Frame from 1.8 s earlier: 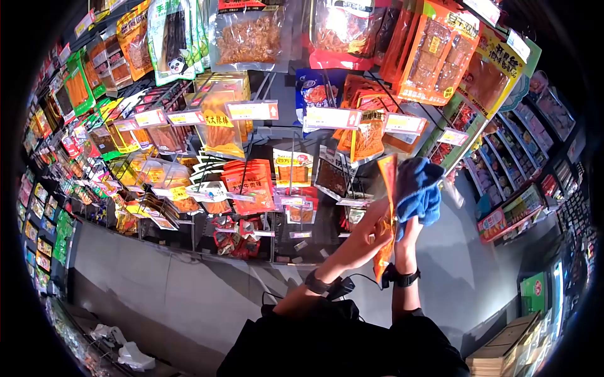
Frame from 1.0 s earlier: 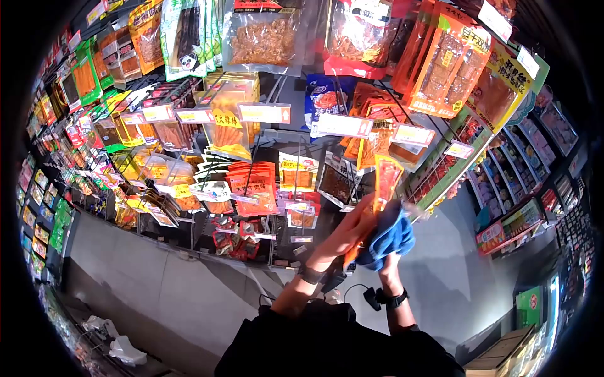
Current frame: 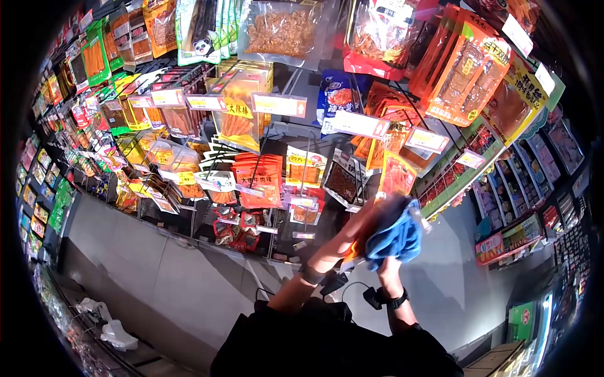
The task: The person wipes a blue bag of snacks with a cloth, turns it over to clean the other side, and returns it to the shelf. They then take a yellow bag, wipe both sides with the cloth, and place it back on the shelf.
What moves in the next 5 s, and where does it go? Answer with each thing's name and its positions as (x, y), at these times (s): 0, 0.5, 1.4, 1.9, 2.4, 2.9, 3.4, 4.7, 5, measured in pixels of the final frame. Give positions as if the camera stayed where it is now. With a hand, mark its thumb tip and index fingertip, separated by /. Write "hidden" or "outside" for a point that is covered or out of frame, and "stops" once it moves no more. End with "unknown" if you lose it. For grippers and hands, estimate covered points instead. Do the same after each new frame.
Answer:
blue cloth: (394, 233) (367, 228) (415, 206) (415, 217) (430, 196) (432, 195) (437, 193) (421, 237) (416, 234)
orange-yellow snack bag: (385, 193) (338, 183) (348, 187) (366, 198) (393, 178) (400, 171) (403, 166) (398, 148) (398, 148)
blue snack bag: (341, 99) (341, 99) (341, 99) (341, 99) (341, 99) (341, 99) (341, 99) (345, 115) (346, 153)
left hand: (370, 213)/(383, 195) (338, 205)/(359, 196) (368, 198)/(369, 193) (388, 198)/(386, 188) (407, 146)/(408, 136) (414, 141)/(413, 132) (420, 131)/(414, 132) (348, 117)/(342, 111) (351, 148)/(345, 141)
right hand: (377, 248)/(383, 231) (357, 259)/(375, 223) (412, 228)/(417, 206) (410, 223)/(409, 207) (421, 201)/(426, 192) (421, 202)/(428, 191) (428, 199)/(433, 189) (424, 234)/(424, 228) (413, 238)/(415, 228)

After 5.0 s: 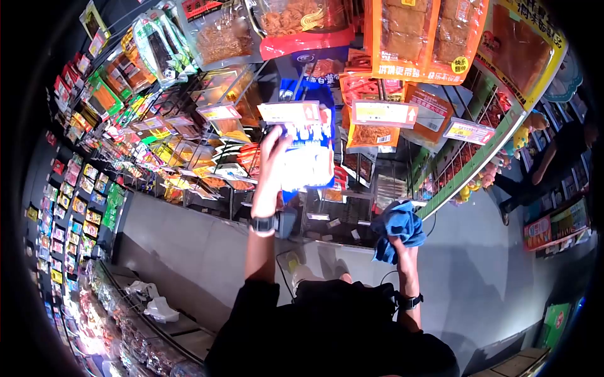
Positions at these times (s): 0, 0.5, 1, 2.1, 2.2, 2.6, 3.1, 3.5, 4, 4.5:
blue cloth: (397, 229) (373, 211) (368, 240) (363, 213) (364, 217) (358, 245) (363, 207) (392, 204) (376, 231) (369, 225)
blue snack bag: (305, 139) (331, 205) (355, 213) (346, 247) (344, 253) (333, 209) (335, 240) (327, 236) (341, 263) (343, 257)
left hand: (289, 138)/(289, 130) (351, 262)/(326, 217) (346, 244)/(339, 208) (334, 234)/(343, 220) (334, 233)/(341, 218) (317, 215)/(331, 204) (320, 230)/(332, 224) (304, 239)/(317, 226) (329, 241)/(344, 231) (344, 236)/(349, 234)
right hand: (391, 235)/(399, 222) (352, 249)/(355, 226) (359, 265)/(365, 240) (353, 239)/(365, 206) (352, 247)/(366, 209) (352, 275)/(362, 235) (359, 220)/(367, 190) (396, 209)/(392, 193) (365, 254)/(377, 219) (357, 249)/(365, 217)

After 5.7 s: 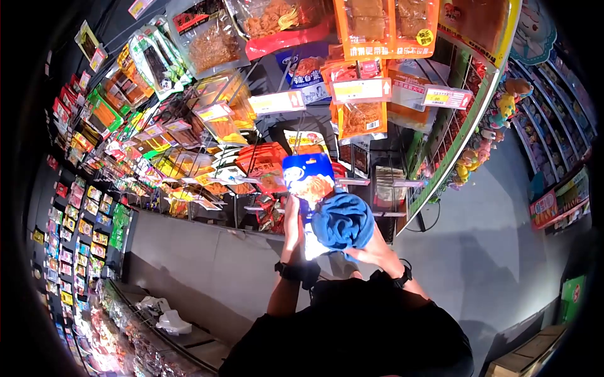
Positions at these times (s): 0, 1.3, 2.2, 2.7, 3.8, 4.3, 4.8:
blue cloth: (343, 221) (344, 223) (357, 229) (352, 220) (389, 226) (385, 222) (366, 220)
blue snack bag: (311, 196) (316, 187) (342, 193) (321, 189) (358, 219) (315, 213) (338, 206)
left hand: (291, 200)/(297, 189) (297, 194)/(320, 187) (325, 207)/(338, 199) (324, 214)/(325, 205) (333, 221)/(335, 214) (295, 214)/(297, 223) (330, 239)/(332, 220)
right hand: (345, 248)/(347, 213) (341, 246)/(343, 213) (348, 252)/(351, 220) (342, 250)/(350, 211) (377, 228)/(372, 216) (373, 228)/(382, 213) (352, 244)/(356, 216)

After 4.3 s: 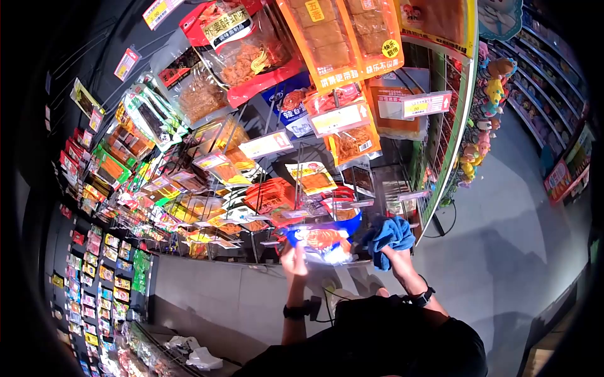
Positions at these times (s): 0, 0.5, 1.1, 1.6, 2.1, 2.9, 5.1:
blue cloth: (390, 239) (369, 242) (367, 237) (341, 237) (340, 244) (374, 253) (361, 224)
blue snack bag: (321, 241) (337, 233) (343, 234) (322, 217) (308, 228) (354, 239) (348, 259)
left hand: (302, 245)/(306, 254) (334, 266)/(334, 247) (342, 256)/(331, 229) (313, 247)/(323, 238) (295, 236)/(309, 227) (346, 244)/(350, 226) (341, 252)/(349, 244)
right hand: (379, 247)/(386, 231) (358, 266)/(358, 239) (350, 267)/(354, 239) (333, 267)/(338, 239) (335, 269)/(337, 239) (348, 280)/(352, 258) (348, 252)/(358, 219)

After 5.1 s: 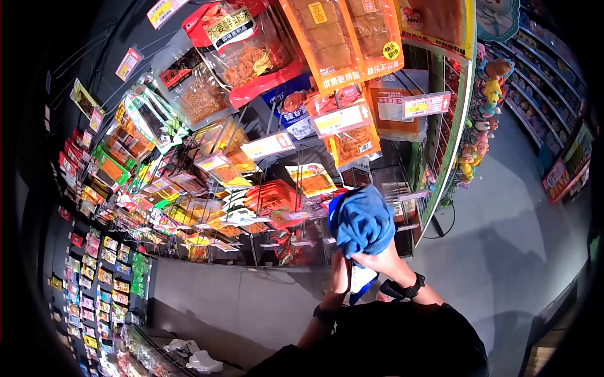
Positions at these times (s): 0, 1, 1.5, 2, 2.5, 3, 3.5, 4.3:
blue cloth: (363, 222) (361, 254) (359, 253) (367, 237) (356, 241) (352, 242) (349, 242) (349, 248)
blue snack bag: (349, 259) (332, 233) (335, 232) (340, 247) (340, 276) (342, 281) (341, 280) (330, 251)
left hand: (342, 252)/(350, 244) (322, 245)/(327, 234) (320, 245)/(327, 229) (344, 261)/(333, 232) (353, 264)/(350, 244) (345, 265)/(344, 248) (346, 266)/(330, 235) (340, 265)/(330, 241)
right hand: (351, 250)/(360, 217) (351, 275)/(359, 246) (348, 275)/(351, 246) (357, 257)/(359, 232) (350, 265)/(350, 238) (345, 270)/(344, 241) (344, 271)/(345, 245) (349, 278)/(346, 247)

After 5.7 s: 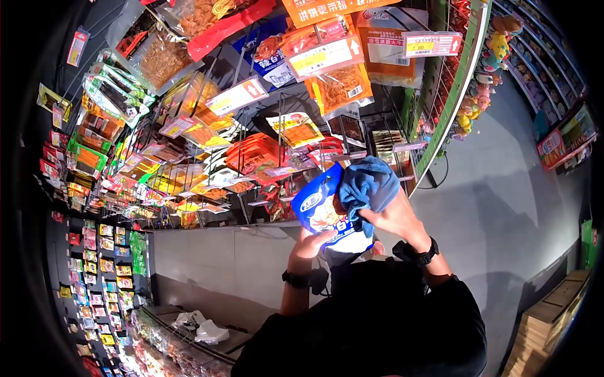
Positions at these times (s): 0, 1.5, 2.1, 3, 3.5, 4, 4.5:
blue cloth: (369, 188) (392, 195) (407, 153) (411, 181) (418, 191) (427, 208) (413, 213)
blue snack bag: (329, 215) (346, 188) (328, 104) (336, 99) (333, 84) stops
blue snack bag: (269, 55) (269, 55) (269, 55) (269, 55) (269, 55) (271, 48) (260, 135)
left hand: (337, 232)/(333, 206) (335, 179)/(331, 169) (305, 76)/(300, 71) (310, 63)/(308, 57) (258, 84)/(263, 80) (261, 70)/(262, 68) (234, 141)/(243, 128)
right hand: (361, 212)/(363, 182) (382, 199)/(379, 178) (414, 139)/(404, 135) (429, 166)/(417, 163) (437, 178)/(425, 172) (444, 198)/(433, 194) (423, 211)/(414, 200)

